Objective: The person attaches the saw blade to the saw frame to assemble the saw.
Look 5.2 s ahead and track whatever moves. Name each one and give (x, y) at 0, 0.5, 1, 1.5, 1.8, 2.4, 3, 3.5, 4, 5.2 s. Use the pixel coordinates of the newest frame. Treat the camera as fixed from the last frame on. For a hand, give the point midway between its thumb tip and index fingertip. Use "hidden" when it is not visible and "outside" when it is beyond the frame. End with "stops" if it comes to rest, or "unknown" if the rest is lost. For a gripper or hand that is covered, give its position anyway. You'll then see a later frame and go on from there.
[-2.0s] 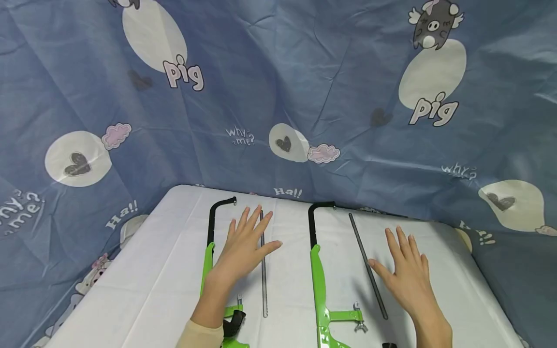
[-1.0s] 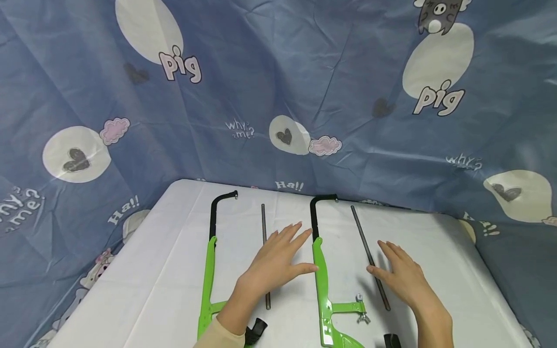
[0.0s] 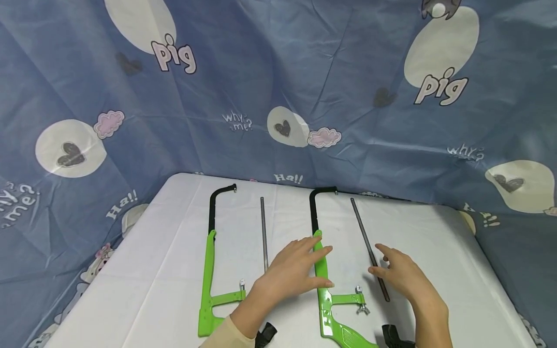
left hand: (326, 264) (331, 277) (330, 284) (333, 290) (331, 294) (330, 302) (326, 303) (327, 299) stops
right hand: (367, 257) (370, 263) (370, 275) (371, 280) (371, 278) (374, 283) (373, 281) (374, 281) (377, 281) (376, 275)

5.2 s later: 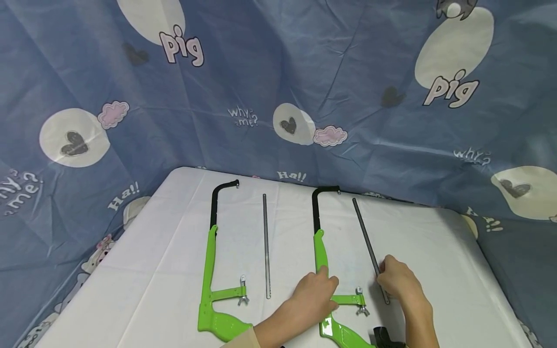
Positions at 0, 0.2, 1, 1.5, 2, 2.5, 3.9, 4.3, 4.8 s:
thin gray saw blade: (371, 250) (371, 251) (360, 241) (353, 238) stops
right hand: (377, 276) (376, 278) (363, 266) (356, 263) (355, 262) (354, 260) (351, 269) (351, 271) (354, 282)

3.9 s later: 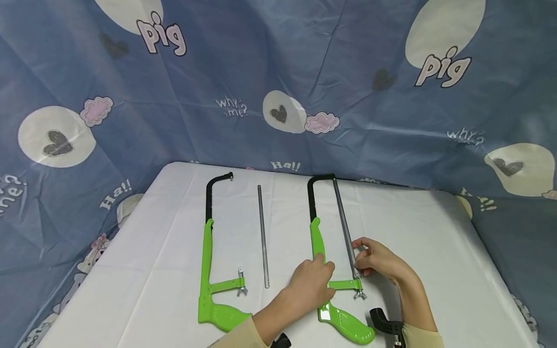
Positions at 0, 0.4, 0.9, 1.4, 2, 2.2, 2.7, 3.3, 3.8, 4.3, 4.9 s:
right hand: (347, 256) (347, 258) (350, 269) (361, 285) (354, 299) (352, 300) (355, 299) (362, 298) (364, 296) (358, 301) (357, 301)

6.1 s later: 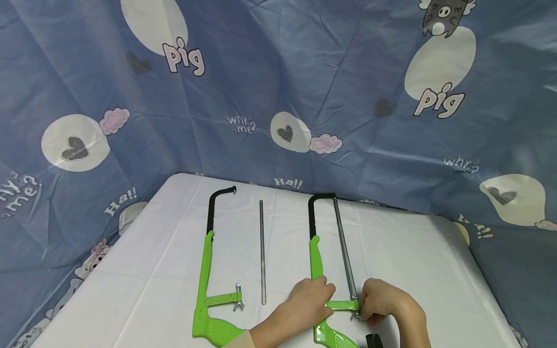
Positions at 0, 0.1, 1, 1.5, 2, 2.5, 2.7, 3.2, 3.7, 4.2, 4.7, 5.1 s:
thin gray saw blade: (345, 247) (345, 247) (344, 248) (344, 247) (344, 248) (344, 248) (345, 248) (344, 248) (344, 243) (340, 237) (338, 236) (334, 233)
right hand: (360, 318) (361, 317) (352, 321) (356, 321) (359, 319) (352, 320) (352, 320) (357, 317) (359, 315) (354, 309) (349, 310) (342, 307)

